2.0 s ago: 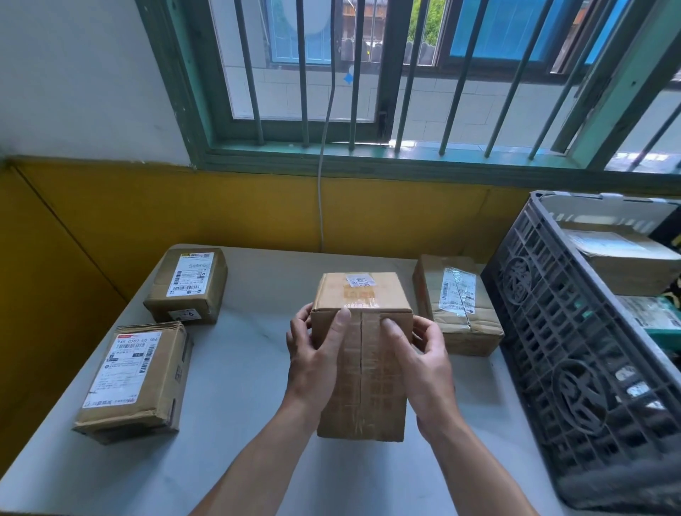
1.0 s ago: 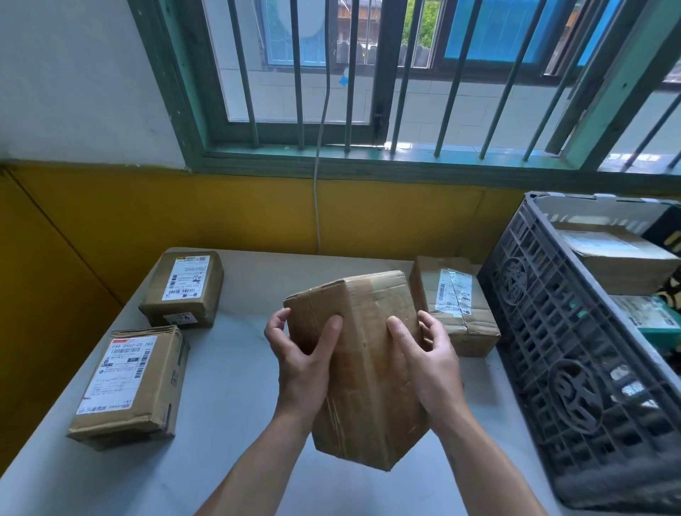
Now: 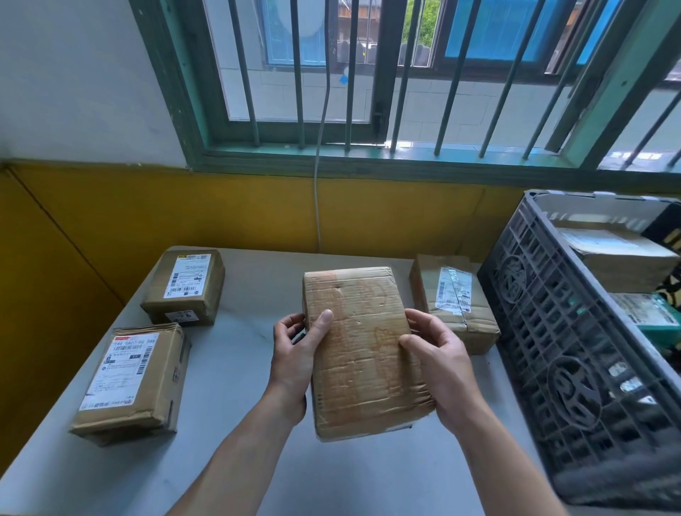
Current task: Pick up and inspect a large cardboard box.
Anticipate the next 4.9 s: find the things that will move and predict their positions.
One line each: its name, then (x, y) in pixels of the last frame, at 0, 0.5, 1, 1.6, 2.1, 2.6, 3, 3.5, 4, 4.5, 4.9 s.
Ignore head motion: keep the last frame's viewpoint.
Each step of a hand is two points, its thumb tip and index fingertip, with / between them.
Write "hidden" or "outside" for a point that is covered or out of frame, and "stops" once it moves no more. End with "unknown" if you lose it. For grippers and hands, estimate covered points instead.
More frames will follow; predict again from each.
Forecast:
large worn cardboard box: (364, 353) (355, 341) (356, 329) (357, 324) (355, 318) (366, 308) (371, 313) (364, 312) (353, 306) (349, 292) (351, 298)
left hand: (330, 309)/(312, 313) (337, 320)/(322, 307) (344, 324)/(314, 299) (342, 315)/(312, 284) (328, 311)/(312, 289) (350, 311)/(327, 295) (337, 310)/(335, 296) (318, 315)/(355, 310) (313, 307)/(339, 301) (291, 324)/(319, 309) (297, 335)/(323, 322)
right hand: (402, 343)/(398, 316) (393, 343)/(394, 309) (394, 327)/(399, 312) (395, 316)/(393, 303) (405, 311)/(396, 305) (393, 326)/(406, 300) (386, 329)/(411, 300) (401, 322)/(412, 292) (398, 309)/(391, 288) (386, 322)/(406, 302) (379, 314)/(401, 298)

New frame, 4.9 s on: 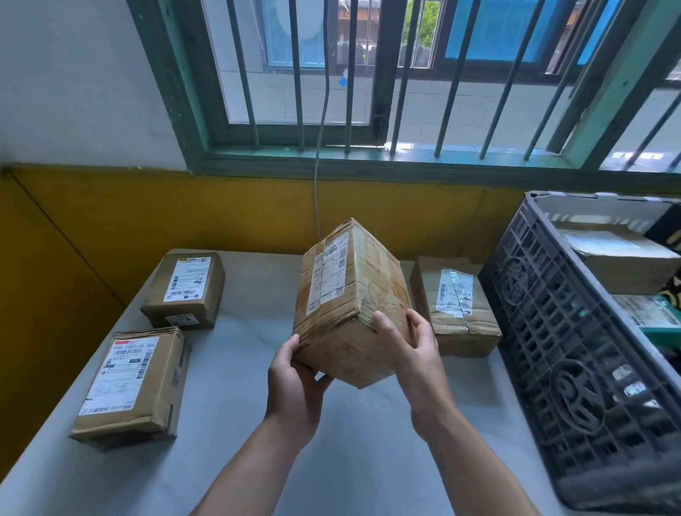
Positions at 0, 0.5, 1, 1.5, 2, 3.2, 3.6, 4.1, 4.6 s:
large worn cardboard box: (351, 302) (366, 301) (370, 308) (368, 298) (385, 293) (405, 341) (394, 329) (453, 285) (638, 214)
left hand: (297, 339)/(323, 326) (315, 320)/(331, 314) (342, 327)/(330, 315) (352, 317)/(309, 315) (382, 320)/(348, 306) (327, 315)/(322, 313) (298, 314)/(331, 305) (380, 272)/(365, 233) (553, 192)/(546, 164)
right hand: (378, 318)/(402, 301) (366, 324)/(409, 298) (366, 339)/(404, 305) (397, 339)/(411, 304) (440, 320)/(434, 303) (472, 308)/(470, 292) (467, 321)/(474, 304) (590, 280)/(562, 256) outside

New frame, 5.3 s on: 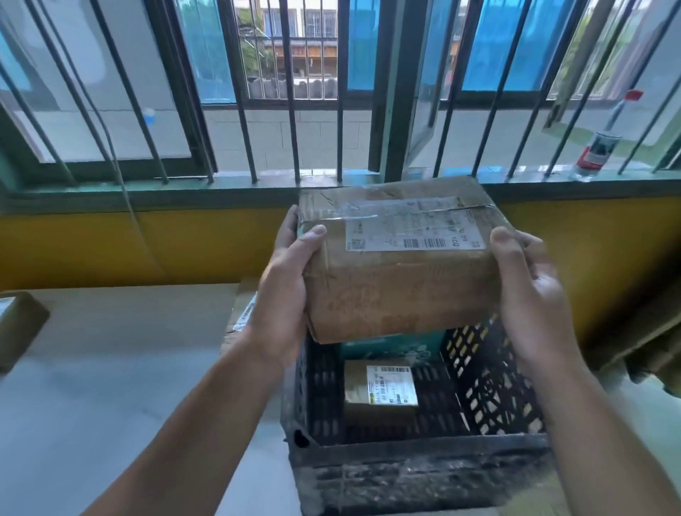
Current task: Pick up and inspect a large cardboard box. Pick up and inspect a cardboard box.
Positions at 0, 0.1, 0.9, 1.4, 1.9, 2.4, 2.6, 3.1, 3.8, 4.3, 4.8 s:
large worn cardboard box: (402, 259) (406, 264) (418, 353) (428, 393) (420, 404) (410, 394) (410, 394) (410, 394) (410, 394) (410, 394) hidden
left hand: (319, 229)/(310, 204) (328, 234)/(318, 209) (372, 334)/(348, 288) (374, 393)/(368, 338) (370, 408)/(365, 358) (382, 370)/(368, 334) (386, 334)/(369, 324) (351, 303)/(359, 303) (138, 310)/(157, 311) (35, 350)/(46, 337) outside
right hand: (507, 228)/(490, 233) (499, 238)/(488, 243) (460, 321)/(482, 301) (450, 359)/(468, 324) (437, 375)/(452, 354) (439, 352)/(453, 326) (428, 339)/(438, 317) (371, 327)/(378, 308) (156, 315)/(173, 306) (46, 361)/(70, 348) outside

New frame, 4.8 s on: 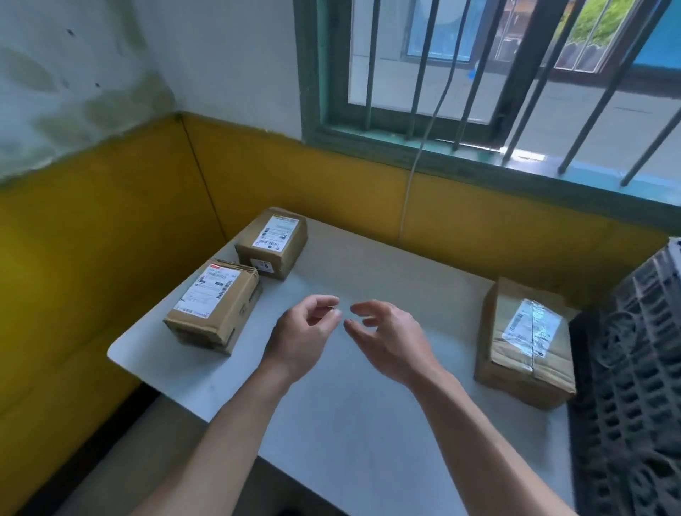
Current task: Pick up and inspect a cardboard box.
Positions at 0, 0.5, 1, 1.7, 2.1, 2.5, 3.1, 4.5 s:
cardboard box with red-marked white label: (214, 305) (214, 305) (214, 301) (254, 287) (318, 279) (356, 278) (367, 292) (360, 332)
left hand: (334, 307)/(338, 297) (229, 278)/(226, 267) (197, 298)/(196, 295) (231, 279)/(233, 277) (283, 284)/(297, 262) (323, 286)/(336, 263) (337, 315)/(345, 269) (357, 266)/(359, 261)
right hand: (345, 317)/(348, 306) (246, 299)/(252, 295) (208, 316)/(217, 312) (251, 301)/(267, 296) (311, 301)/(339, 291) (345, 307)/(383, 286) (354, 321)/(394, 292) (389, 282)/(396, 282)

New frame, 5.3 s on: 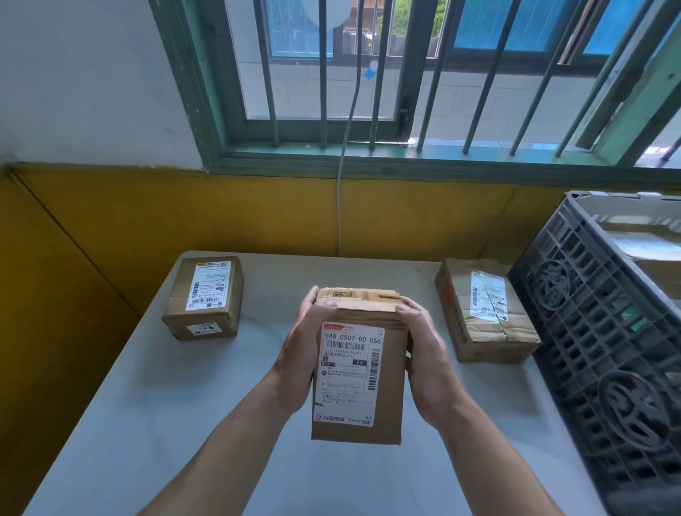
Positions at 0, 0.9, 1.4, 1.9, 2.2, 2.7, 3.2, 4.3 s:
cardboard box with red-marked white label: (360, 366) (368, 361) (370, 352) (371, 348) (373, 331) (371, 319) (372, 320) (367, 355)
left hand: (345, 304)/(338, 288) (345, 311)/(345, 306) (342, 299)/(376, 333) (336, 307)/(338, 280) (342, 309)/(359, 285) (344, 304)/(371, 279) (347, 307)/(354, 289) (333, 289)/(335, 290)
right hand: (397, 314)/(383, 296) (391, 317)/(385, 300) (397, 316)/(395, 312) (397, 296)/(382, 302) (405, 313)/(406, 285) (402, 316)/(385, 290) (395, 322)/(390, 292) (383, 327)/(397, 282)

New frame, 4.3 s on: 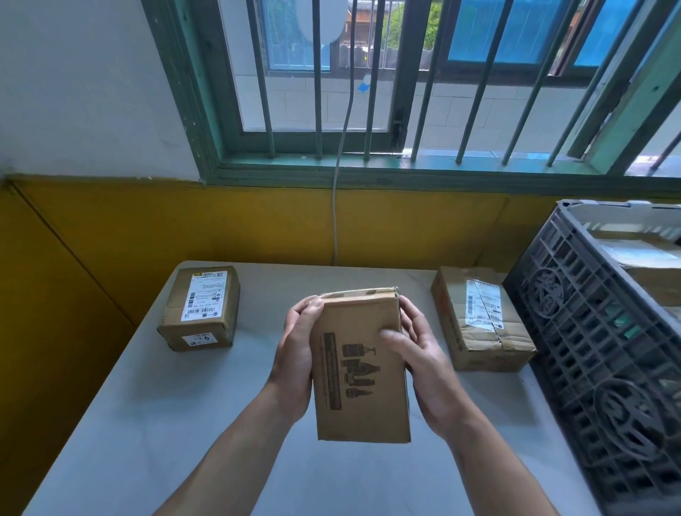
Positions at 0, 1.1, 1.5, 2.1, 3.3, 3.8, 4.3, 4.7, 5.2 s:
cardboard box with red-marked white label: (360, 365) (369, 351) (370, 357) (372, 329) (361, 338) (378, 337) (397, 325) (444, 343) (464, 343)
left hand: (325, 299)/(329, 300) (338, 312)/(345, 308) (326, 300)/(374, 319) (333, 299)/(351, 293) (331, 318)/(312, 309) (318, 305)/(318, 312) (328, 313)/(358, 322) (379, 311)/(385, 310) (416, 332)/(398, 316)
right hand: (375, 336)/(389, 292) (394, 319)/(390, 305) (410, 307)/(391, 314) (406, 322)/(388, 302) (405, 332)/(412, 315) (422, 331)/(421, 316) (447, 338)/(437, 329) (509, 334)/(479, 327) (528, 342)/(508, 330)

